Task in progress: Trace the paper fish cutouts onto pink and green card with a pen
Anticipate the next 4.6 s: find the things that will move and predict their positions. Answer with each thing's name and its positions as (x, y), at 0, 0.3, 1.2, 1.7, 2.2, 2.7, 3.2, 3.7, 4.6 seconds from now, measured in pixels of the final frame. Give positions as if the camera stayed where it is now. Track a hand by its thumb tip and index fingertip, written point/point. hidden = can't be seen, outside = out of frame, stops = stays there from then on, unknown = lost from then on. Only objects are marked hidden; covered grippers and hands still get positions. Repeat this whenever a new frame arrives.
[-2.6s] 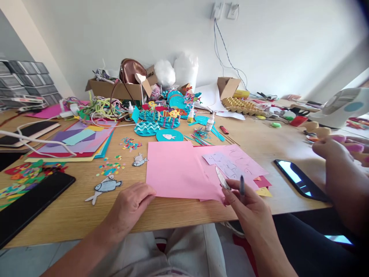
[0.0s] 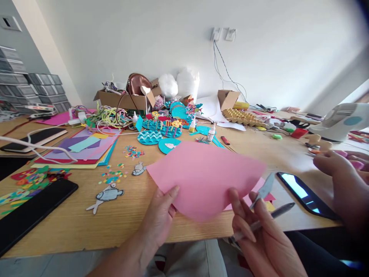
plain pink card sheet: (205, 177) (195, 198) (218, 189) (200, 206) (183, 209) (178, 205) (180, 214) (193, 190) (183, 189)
striped paper fish cutout: (265, 189) (251, 196) (262, 146) (125, 174) (153, 191) (198, 228) (234, 202) (233, 175) (203, 175)
clear pen with black tip: (262, 222) (272, 226) (350, 170) (149, 166) (180, 179) (227, 226) (260, 211) (271, 194) (217, 173)
left hand: (178, 183)/(174, 172) (175, 185)/(168, 170) (175, 179)/(167, 164) unknown
right hand: (258, 197)/(251, 200) (247, 211)/(245, 211) (255, 159)/(257, 160) (151, 172)/(152, 182) (164, 193)/(163, 194) (206, 228)/(206, 239) (239, 210)/(237, 217) (235, 184)/(234, 183) (207, 180)/(208, 183)

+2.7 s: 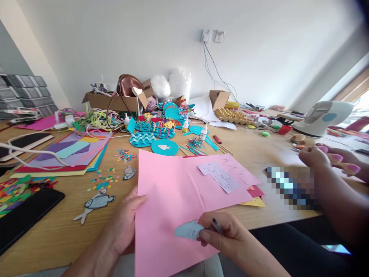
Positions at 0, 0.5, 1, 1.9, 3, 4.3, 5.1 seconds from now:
plain pink card sheet: (170, 208) (172, 217) (185, 191) (177, 190) (177, 190) (172, 181) (172, 181)
striped paper fish cutout: (189, 230) (224, 200) (222, 175) (195, 175) (199, 170) (161, 215) (159, 216)
clear pen with black tip: (217, 225) (248, 208) (257, 191) (209, 173) (212, 176) (170, 218) (170, 211)
left hand: (155, 197)/(153, 178) (146, 190)/(146, 171) (149, 175)/(142, 153) (151, 205)/(153, 192) (141, 227)/(154, 218) (151, 224)/(158, 210) (138, 225)/(159, 222)
right hand: (197, 229)/(197, 241) (228, 208)/(227, 215) (224, 183)/(223, 182) (200, 180)/(201, 183) (205, 178)/(201, 181) (182, 219)/(163, 209) (180, 213)/(167, 211)

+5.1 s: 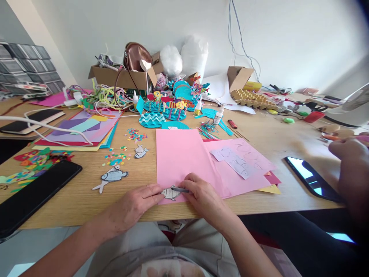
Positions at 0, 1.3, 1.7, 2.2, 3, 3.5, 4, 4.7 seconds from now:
clear pen with black tip: (181, 190) (184, 191) (184, 190) (183, 188) (209, 177) (215, 199) (201, 190) (196, 191)
left hand: (151, 199)/(170, 198) (151, 198)/(169, 200) (151, 198)/(168, 199) (150, 199)/(168, 200) (155, 198)/(166, 202) (160, 192)/(166, 202) (164, 193)/(165, 200) (167, 190)/(169, 198)
right hand: (190, 192)/(177, 189) (194, 196)/(180, 193) (193, 194)/(181, 193) (191, 193)/(182, 194) (207, 178)/(198, 159) (191, 189)/(190, 188) (182, 197)/(178, 198) (181, 199)/(176, 201)

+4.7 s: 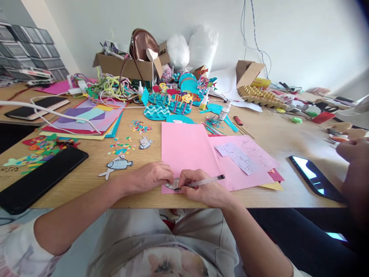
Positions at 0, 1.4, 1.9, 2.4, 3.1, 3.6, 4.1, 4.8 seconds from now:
clear pen with black tip: (201, 182) (215, 185) (203, 190) (202, 192) (201, 192) (201, 191) (201, 191) (200, 185)
right hand: (185, 190)/(181, 191) (193, 176)/(188, 177) (188, 182)/(181, 179) (188, 182)/(180, 180) (189, 183)/(179, 180) (188, 183)/(179, 180) (188, 183)/(179, 181) (183, 190)/(180, 192)

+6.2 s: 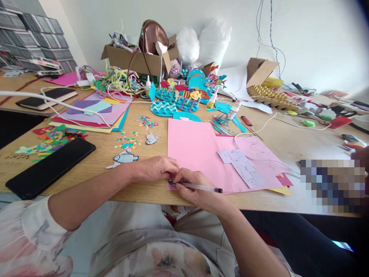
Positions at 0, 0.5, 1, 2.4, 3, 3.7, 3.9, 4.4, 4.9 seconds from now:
clear pen with black tip: (197, 186) (195, 186) (198, 183) (198, 181) (208, 177) (203, 190) stops
left hand: (174, 176)/(172, 186) (176, 175)/(170, 184) (176, 173)/(171, 183) (170, 170)/(173, 178) (165, 192)/(173, 190) (159, 196)/(172, 190) stops
right hand: (175, 186)/(175, 188) (175, 184)/(174, 184) (180, 183)/(177, 183) (181, 180)/(178, 181) (187, 172)/(183, 173) (186, 183)/(180, 178) stops

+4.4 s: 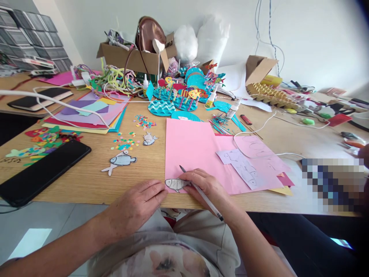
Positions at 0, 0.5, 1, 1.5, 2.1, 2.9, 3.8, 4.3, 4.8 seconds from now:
clear pen with black tip: (201, 192) (201, 192) (201, 193) (201, 193) (207, 186) (191, 171) (194, 172) (200, 172) (200, 172)
left hand: (157, 200)/(171, 193) (158, 201)/(170, 194) (162, 199)/(173, 192) (163, 200)/(174, 192) (171, 203)/(176, 191) (170, 203)/(178, 190) (170, 203)/(177, 190) (171, 202)/(178, 190) (174, 201)/(181, 189)
right hand: (186, 185)/(178, 180) (186, 185)/(178, 181) (186, 185)/(178, 180) (186, 185)/(177, 181) (186, 177)/(178, 175) (176, 179)/(173, 180) (180, 178)/(177, 179) (185, 178)/(183, 179) (185, 178)/(183, 179)

